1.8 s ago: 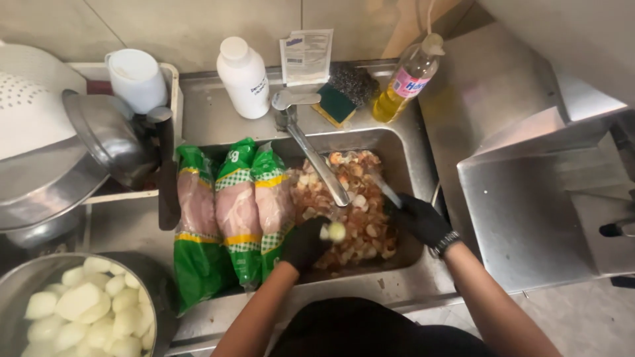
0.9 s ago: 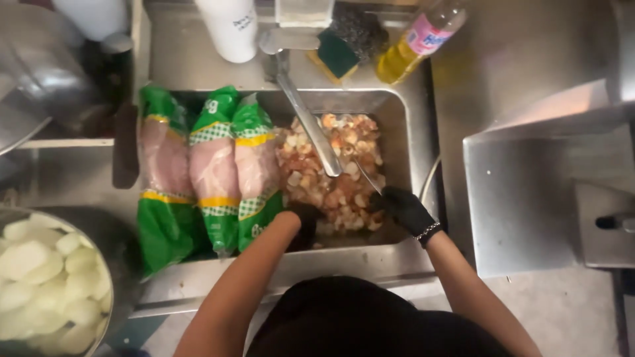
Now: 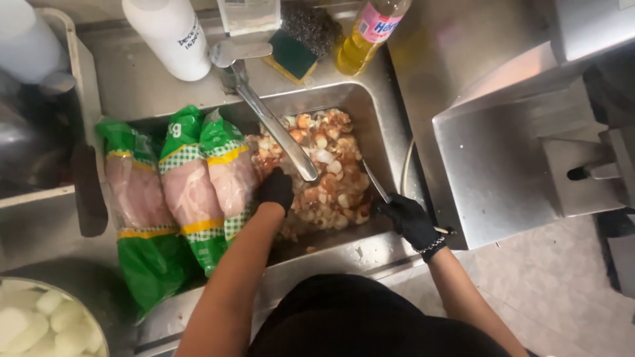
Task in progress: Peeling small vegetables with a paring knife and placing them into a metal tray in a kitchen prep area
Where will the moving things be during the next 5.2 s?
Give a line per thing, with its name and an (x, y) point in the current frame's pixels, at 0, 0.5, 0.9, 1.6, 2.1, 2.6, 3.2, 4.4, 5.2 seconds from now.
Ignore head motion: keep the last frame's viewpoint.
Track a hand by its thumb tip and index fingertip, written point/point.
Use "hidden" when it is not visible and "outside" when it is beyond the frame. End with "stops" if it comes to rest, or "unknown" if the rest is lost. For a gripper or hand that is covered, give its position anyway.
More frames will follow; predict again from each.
small peeled onion: hidden hidden hidden hidden (294, 181) (305, 194) (168, 253) hidden hidden
left hand: (288, 191)/(286, 183) (307, 180)/(300, 179) (293, 190)/(291, 188) (317, 211)/(306, 196) (302, 175)/(300, 167) (305, 191)/(308, 184) (171, 277)/(157, 244) (306, 147)/(284, 145) (291, 178)/(289, 160)
right hand: (388, 200)/(386, 194) (395, 201)/(396, 193) (391, 201)/(399, 199) (398, 199)/(395, 200) (381, 206)/(384, 197) (387, 210)/(391, 203) (372, 209)/(365, 210) (378, 205)/(379, 194) (379, 201)/(379, 189)

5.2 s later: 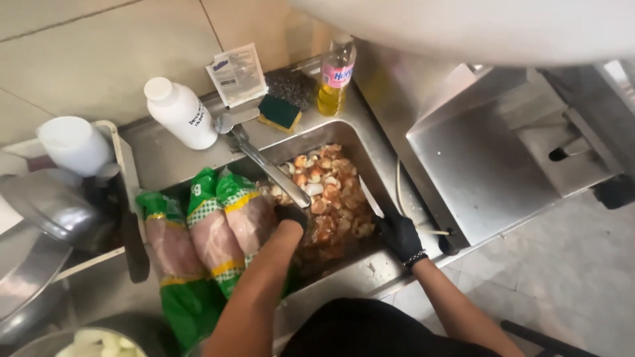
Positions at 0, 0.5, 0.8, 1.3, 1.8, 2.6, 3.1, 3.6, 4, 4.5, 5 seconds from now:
paring knife: (376, 207) (375, 204) (375, 211) (381, 210) (366, 224) (379, 218) (350, 234) (347, 238) (334, 242) (359, 214) (355, 218)
small pale onion: hidden hidden hidden (307, 225) (307, 226) (313, 209) (329, 246) (338, 254) (338, 247) (358, 224) (355, 227)
left hand: (301, 218)/(297, 202) (306, 238)/(302, 235) (330, 251)/(323, 243) (292, 222)/(296, 218) (303, 221)/(300, 219) (306, 198)/(319, 205) (341, 258)/(328, 233) (351, 270)/(337, 242) (349, 258)/(339, 233) (302, 200)/(319, 196) (317, 227)/(314, 215)
right hand: (378, 222)/(377, 210) (376, 218)/(378, 216) (378, 223)/(379, 224) (384, 223)/(384, 215) (371, 232)/(371, 223) (384, 235)/(387, 223) (344, 249)/(351, 240) (337, 264)/(347, 251) (341, 254)/(344, 256) (366, 232)/(362, 236) (358, 233)/(359, 239)

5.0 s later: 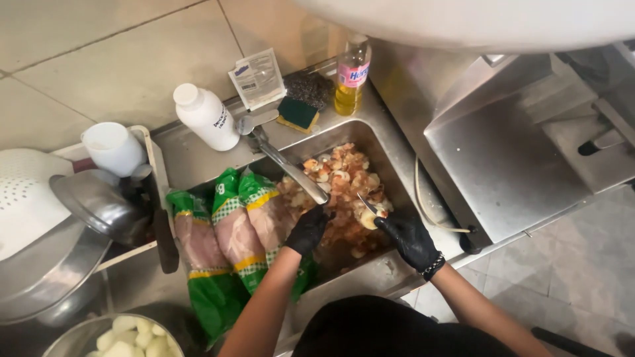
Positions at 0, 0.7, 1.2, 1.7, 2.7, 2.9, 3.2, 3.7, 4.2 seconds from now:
paring knife: (372, 208) (371, 211) (370, 217) (346, 233) (370, 223) (356, 248) (355, 260) (342, 255) (353, 232)
small pale onion: (372, 217) (372, 218) (369, 226) (349, 242) (323, 252) (333, 263) (340, 274) (345, 264) (351, 246)
left hand: (335, 219)/(332, 207) (333, 234)/(335, 214) (332, 244)/(333, 229) (357, 257)/(344, 230) (339, 265)/(322, 232) (351, 282)/(334, 248) (355, 296)/(346, 259) (357, 277)/(350, 245) (358, 267)/(350, 232)
right hand: (375, 222)/(377, 229) (372, 223)/(373, 225) (378, 229)/(370, 224) (356, 247)/(362, 243) (367, 244)/(374, 224) (353, 274)/(364, 254) (345, 293)/(361, 267) (358, 274)/(350, 259) (366, 247)/(363, 253)

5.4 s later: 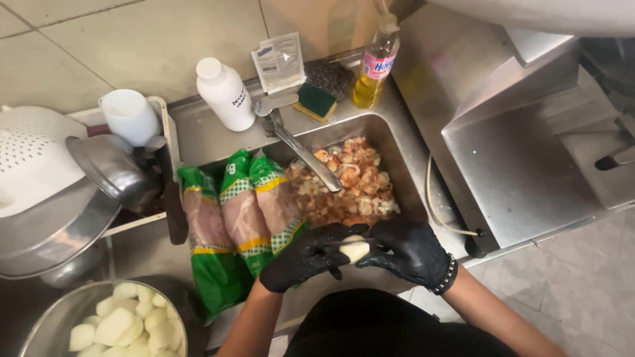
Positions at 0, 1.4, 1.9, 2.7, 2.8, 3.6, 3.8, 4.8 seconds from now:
paring knife: (359, 241) hidden (358, 223) (356, 250) (374, 220) (361, 220) (364, 220) (376, 202)
small pale onion: (354, 249) (336, 222) (352, 241) (338, 217) (336, 203) (355, 232) (359, 231) (330, 204)
left hand: (348, 256)/(359, 238) (333, 227)/(336, 209) (368, 254)/(353, 229) (343, 228)/(336, 205) (341, 212)/(330, 193) (367, 240)/(360, 219) (364, 241)/(358, 219) (341, 209)/(327, 198)
right hand: (357, 258)/(365, 244) (372, 255)/(370, 248) (355, 254)/(371, 237) (365, 259)/(365, 251) (379, 239)/(386, 225) (357, 245)/(370, 234) (360, 244)/(372, 232) (392, 226)/(386, 200)

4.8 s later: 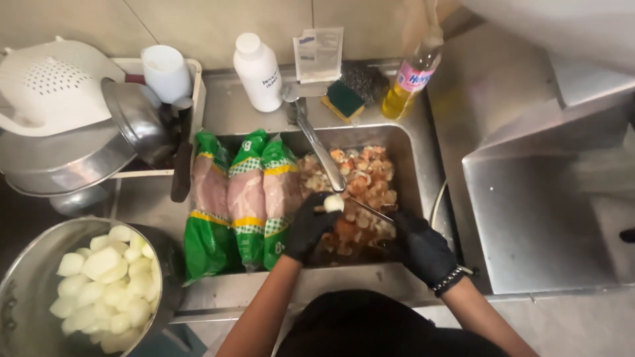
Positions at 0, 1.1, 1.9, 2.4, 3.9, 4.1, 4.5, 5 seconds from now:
paring knife: (379, 214) (358, 229) (395, 216) (417, 208) (393, 224) (393, 230) stops
small pale onion: (333, 204) (377, 236) (326, 209) (330, 225) hidden hidden hidden hidden
left hand: (343, 212)/(332, 197) (391, 250)/(379, 226) (336, 204)/(333, 196) (346, 228)/(333, 225) (298, 205)/(300, 191) (324, 173)/(324, 168) (346, 151)/(344, 144) (320, 202)/(328, 191)
right hand: (389, 241)/(390, 214) (380, 244)/(392, 247) (419, 201)/(408, 241) (410, 212)/(415, 209) (389, 240)/(392, 248) (385, 250)/(393, 244) (393, 258)/(396, 251) (393, 254)/(399, 241)

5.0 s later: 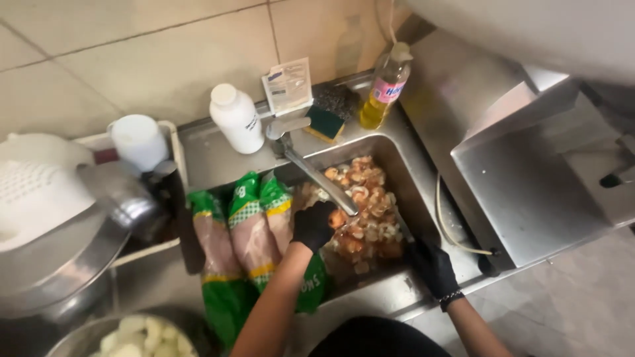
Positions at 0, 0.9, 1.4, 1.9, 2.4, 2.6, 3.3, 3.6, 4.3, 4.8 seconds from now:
paring knife: (407, 232) (377, 248) (396, 256) (370, 252) (374, 258) (384, 237) (382, 232) (384, 249) (394, 256) (391, 255)
small brown-skinned onion: (336, 218) (384, 265) (401, 274) (385, 257) (347, 227) (343, 224) (373, 250) (384, 262) (398, 268) (400, 263)
left hand: (331, 226)/(334, 213) (407, 280)/(395, 243) (415, 275)/(401, 244) (418, 274)/(397, 236) (355, 233)/(342, 215) (351, 227)/(336, 211) (388, 268)/(370, 232) (412, 281)/(397, 242) (416, 285)/(406, 244) (415, 279)/(405, 240)
right hand: (412, 255)/(413, 241) (383, 275)/(398, 264) (396, 288)/(404, 258) (384, 264)/(386, 256) (389, 264)/(399, 261) (393, 242)/(397, 237) (385, 259)/(392, 240) (391, 278)/(394, 249) (405, 284)/(399, 248) (400, 285)/(383, 248)

